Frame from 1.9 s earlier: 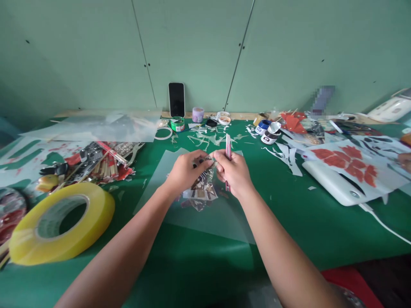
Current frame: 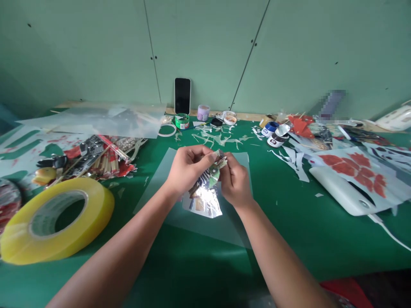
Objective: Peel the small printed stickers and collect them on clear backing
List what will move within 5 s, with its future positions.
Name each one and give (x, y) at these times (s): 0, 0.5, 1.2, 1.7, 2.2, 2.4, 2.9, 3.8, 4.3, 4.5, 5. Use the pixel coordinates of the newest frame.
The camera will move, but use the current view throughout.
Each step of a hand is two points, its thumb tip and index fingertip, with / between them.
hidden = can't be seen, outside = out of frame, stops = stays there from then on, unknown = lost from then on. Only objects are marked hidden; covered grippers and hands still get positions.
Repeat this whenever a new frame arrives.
printed figure on clear film: (205, 186) (207, 186) (206, 186) (205, 185) (202, 185) (202, 186) (202, 188) (196, 193) (195, 194) (195, 196) (194, 197)
left hand: (220, 155)/(214, 165) (219, 153)/(209, 166) (218, 153)/(211, 166) (216, 151)/(212, 164) (215, 154)/(213, 164) (217, 155)/(212, 166) (218, 154)/(211, 168) (217, 163)/(204, 176) (216, 165)/(210, 178) (216, 165)/(208, 180) (215, 167)/(209, 183)
right hand: (220, 162)/(213, 164) (219, 164)/(214, 166) (219, 163)/(214, 165) (218, 163)/(216, 169) (216, 164)/(216, 171) (217, 165)/(216, 171) (216, 167)/(212, 167) (217, 168)/(218, 185) (218, 168)/(217, 185) stops

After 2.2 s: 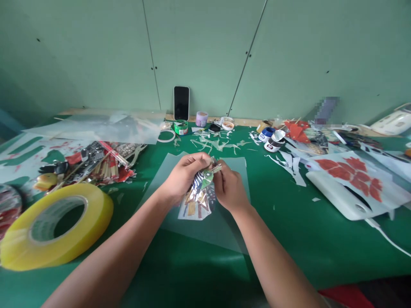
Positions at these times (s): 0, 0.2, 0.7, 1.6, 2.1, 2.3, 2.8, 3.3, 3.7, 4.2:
printed figure on clear film: (200, 190) (199, 191) (200, 193) (193, 198) (193, 199) (192, 201) stops
left hand: (212, 160)/(210, 170) (213, 161)/(209, 171) (214, 160)/(208, 173) (213, 168)/(201, 181) (212, 171)/(207, 183) (213, 171)/(205, 186) stops
right hand: (213, 170)/(213, 176) (214, 171)/(214, 176) (213, 172)/(210, 172) (214, 174)/(215, 190) (214, 173)/(214, 191) (214, 175)/(213, 191) (213, 176)/(212, 192) (215, 178)/(214, 194) (214, 179)/(214, 195) (213, 179)/(210, 192)

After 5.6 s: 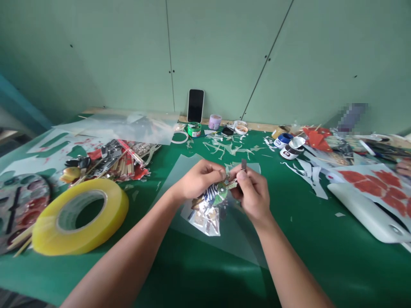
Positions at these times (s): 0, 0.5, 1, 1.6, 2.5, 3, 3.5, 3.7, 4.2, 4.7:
printed figure on clear film: (211, 202) (210, 196) (213, 192) (194, 200) (206, 216) (211, 187) (213, 196) (214, 198) (212, 199) (206, 204)
left hand: (231, 175)/(212, 183) (227, 168)/(215, 179) (224, 166)/(213, 176) (195, 173)/(192, 183) (203, 188)/(199, 196) (221, 158)/(214, 169) (224, 166)/(214, 178) (225, 168)/(213, 180) (222, 168)/(211, 181) (226, 172)/(213, 184)
right hand: (235, 172)/(231, 183) (236, 166)/(229, 177) (226, 171)/(224, 179) (221, 177)/(220, 178) (226, 183)/(220, 184) (232, 160)/(230, 159) (233, 169)/(228, 169) (228, 171)/(223, 171) (227, 171)/(223, 173) (226, 176)/(224, 178)

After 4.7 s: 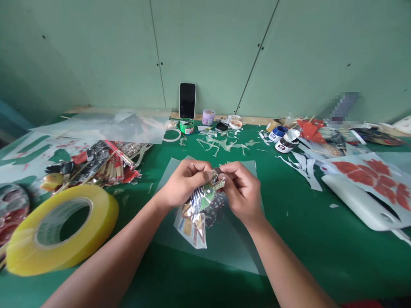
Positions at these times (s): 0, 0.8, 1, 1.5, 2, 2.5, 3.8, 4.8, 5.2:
printed figure on clear film: (199, 208) (197, 212) (196, 213) (194, 214) (192, 215) (190, 212) (205, 208) (202, 207) (199, 211)
pink craft knife: hidden hidden hidden hidden hidden hidden (233, 174) (226, 168) hidden
left hand: (218, 173)/(206, 186) (216, 174)/(203, 189) (218, 174)/(203, 190) (218, 175)/(198, 189) (218, 176)/(196, 189) (215, 178)/(194, 188) (217, 172)/(209, 186) (222, 175)/(211, 186) (223, 177)/(207, 192)
right hand: (219, 176)/(217, 178) (218, 179)/(216, 179) (217, 179)/(216, 178) (220, 179)/(217, 182) (219, 182)/(219, 186) (218, 184)/(217, 188) (228, 174)/(226, 168) (225, 169)/(219, 167) (220, 178)/(217, 178)

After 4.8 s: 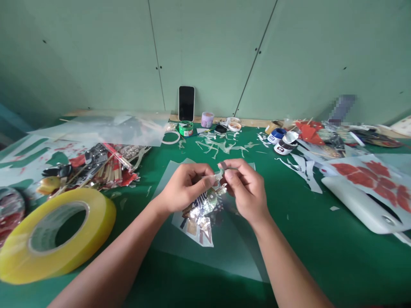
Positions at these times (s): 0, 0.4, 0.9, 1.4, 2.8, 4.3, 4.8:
printed figure on clear film: (201, 210) (198, 215) (195, 220) (194, 220) (200, 209) (198, 214) (197, 215)
left hand: (220, 178)/(210, 189) (222, 181)/(206, 196) (223, 181)/(204, 197) (220, 179)/(201, 197) (208, 180)/(200, 189) (219, 172)/(208, 190) (220, 173)/(208, 190)
right hand: (224, 172)/(218, 170) (219, 181)/(216, 181) (221, 185)/(220, 185) (221, 186)/(218, 188) (223, 173)/(217, 173) (220, 182)/(217, 190) (219, 182)/(218, 193)

